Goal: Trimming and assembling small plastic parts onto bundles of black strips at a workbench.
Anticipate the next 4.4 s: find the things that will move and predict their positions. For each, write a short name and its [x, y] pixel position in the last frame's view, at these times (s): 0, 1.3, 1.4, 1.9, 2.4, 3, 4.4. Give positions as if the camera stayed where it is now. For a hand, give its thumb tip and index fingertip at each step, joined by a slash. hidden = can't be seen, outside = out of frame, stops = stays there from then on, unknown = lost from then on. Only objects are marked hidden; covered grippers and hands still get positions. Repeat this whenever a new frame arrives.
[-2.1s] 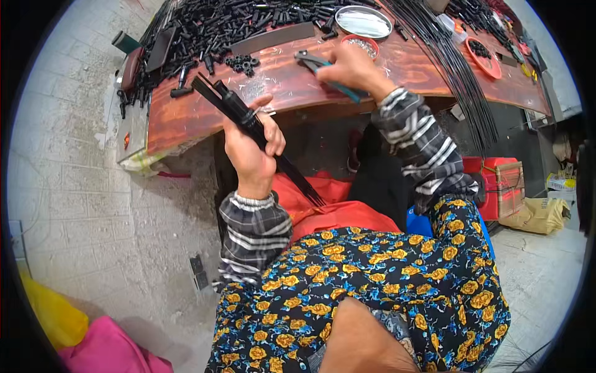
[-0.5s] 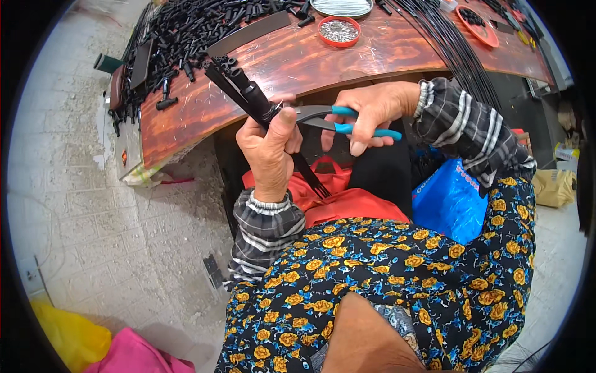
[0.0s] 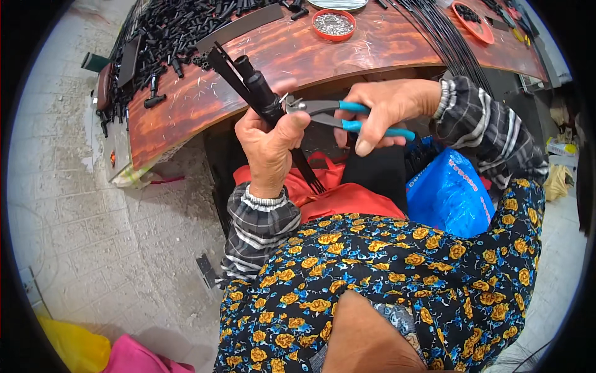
teal-handled end-cutting pliers: [339, 115] [336, 101] [338, 110] [331, 98] [323, 109] [336, 95] [306, 86]
left hand: [301, 109]/[292, 88] [305, 110]/[300, 90] [279, 101]/[299, 90] [231, 86]/[301, 89] [222, 90]/[297, 95] [236, 84]/[302, 88] [205, 99]/[273, 78]
right hand: [365, 159]/[350, 147] [363, 101]/[363, 90] [366, 132]/[365, 121] [359, 103]/[340, 73] [336, 116]/[342, 107] [368, 96]/[365, 88] [343, 85]/[322, 56]

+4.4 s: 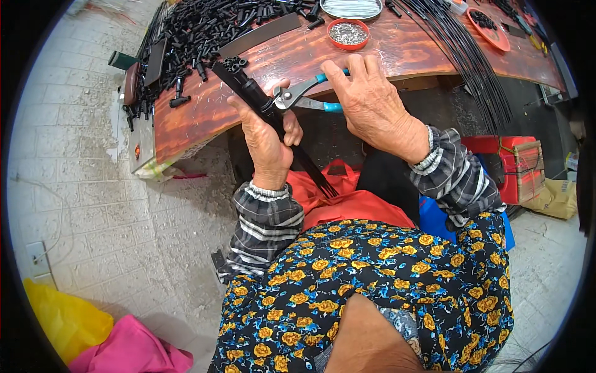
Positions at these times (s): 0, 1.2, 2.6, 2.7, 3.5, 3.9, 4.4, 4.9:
teal-handled end-cutting pliers: [319, 93] [343, 100] [361, 131] [363, 134] [337, 106] [334, 102] [335, 100] [351, 10]
left hand: [224, 103]/[289, 85] [303, 112]/[301, 93] [319, 130]/[320, 104] [319, 133]/[321, 106] [244, 96]/[304, 87] [241, 95]/[300, 85] [243, 96]/[296, 83] [238, 96]/[295, 85]
right hand: [355, 92]/[332, 65] [374, 113]/[352, 87] [395, 170]/[379, 151] [403, 173]/[384, 160] [361, 117]/[337, 81] [350, 107]/[339, 78] [332, 106]/[347, 99] [361, 32]/[363, 26]

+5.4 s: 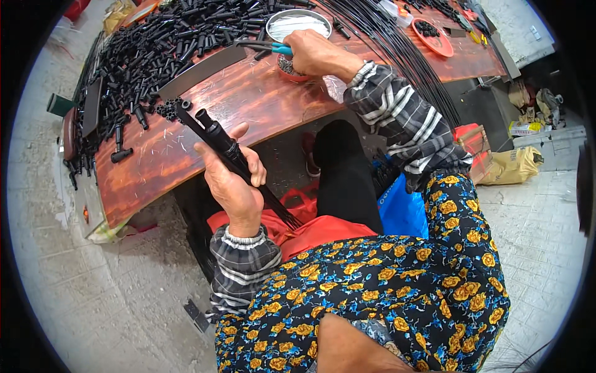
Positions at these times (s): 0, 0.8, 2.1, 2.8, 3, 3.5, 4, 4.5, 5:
bundle of black ribs: [238, 166] [245, 172] [250, 174] [250, 175] [252, 176] [241, 181] stops
teal-handled end-cutting pliers: [272, 48] [347, 56] [299, 107] [255, 113] [254, 99] [289, 140] [285, 139] [287, 143] [288, 136]
tiny metal crimp sleeve: hidden [301, 105] [254, 149] [256, 153] [257, 158] hidden hidden hidden hidden
left hand: [191, 148]/[247, 128] [196, 151]/[252, 130] [201, 153]/[253, 131] [199, 153]/[258, 141] [199, 159]/[254, 124] [187, 158]/[250, 135] [191, 160]/[250, 135] [188, 163]/[257, 140] [189, 162]/[255, 135]
right hand: [291, 57]/[291, 55] [309, 106]/[310, 85] [263, 149]/[253, 138] [268, 154]/[258, 143] [263, 158]/[262, 147] [309, 145]/[311, 131] [304, 139]/[296, 116] [308, 144]/[301, 124] [302, 139]/[305, 121]

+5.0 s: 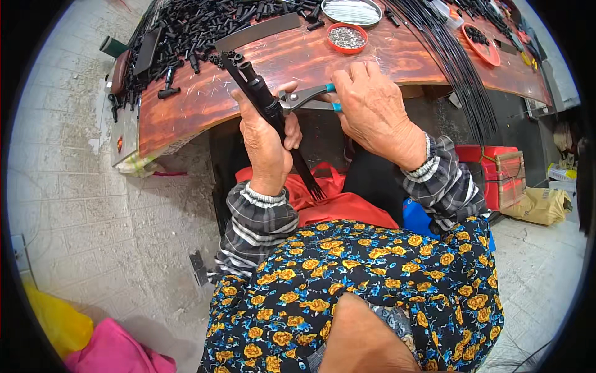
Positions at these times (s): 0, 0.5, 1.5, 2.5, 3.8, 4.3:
bundle of black ribs: [277, 125] [275, 125] [265, 129] [152, 187] [278, 121] [289, 107]
teal-handled end-cutting pliers: [326, 98] [319, 104] [310, 76] [311, 61] stops
left hand: [231, 95]/[295, 89] [233, 95]/[290, 88] [217, 95]/[272, 82] [74, 145]/[87, 132] [260, 79]/[260, 61] [275, 71]/[282, 59]
right hand: [338, 101]/[343, 84] [325, 110]/[334, 99] [313, 83]/[328, 75] [316, 205]/[314, 203] [297, 134]/[294, 125] [255, 54]/[261, 48]

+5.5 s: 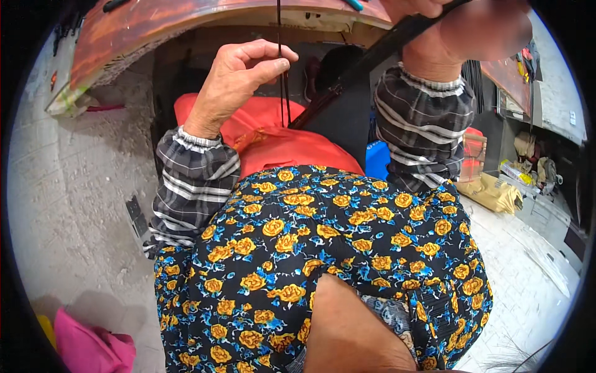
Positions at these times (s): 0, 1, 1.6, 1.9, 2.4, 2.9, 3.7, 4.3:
bundle of black ribs: [372, 58] [379, 44] [357, 20] [363, 24] [363, 25] [365, 27] [339, 4] [306, 3]
left hand: [283, 62]/[292, 60] [290, 63]/[288, 59] [304, 65]/[302, 60] [306, 70]/[304, 63] [306, 72]/[304, 64] [309, 72]/[307, 64] outside unknown

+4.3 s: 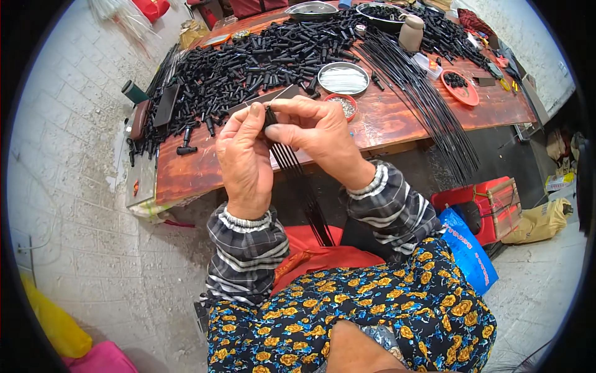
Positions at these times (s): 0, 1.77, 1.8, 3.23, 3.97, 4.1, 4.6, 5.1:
bundle of black ribs: [298, 179] [290, 184] [290, 183] [290, 171] [288, 151] [288, 150] [289, 159] [293, 175]
small black notched plastic ring: hidden hidden hidden hidden hidden hidden [241, 133] [238, 95]
left hand: [251, 107]/[258, 105] [234, 119]/[250, 123] [235, 118]/[250, 122] [259, 114]/[263, 104] [235, 140]/[234, 131] [238, 142]/[238, 133] [240, 137]/[238, 132] [222, 95]/[237, 86]
right hand: [271, 128]/[265, 107] [263, 138]/[267, 130] [262, 138]/[268, 130] [268, 120]/[261, 118] [277, 103]/[268, 101] [277, 101]/[269, 100] [275, 109]/[268, 108] [261, 131]/[258, 130]

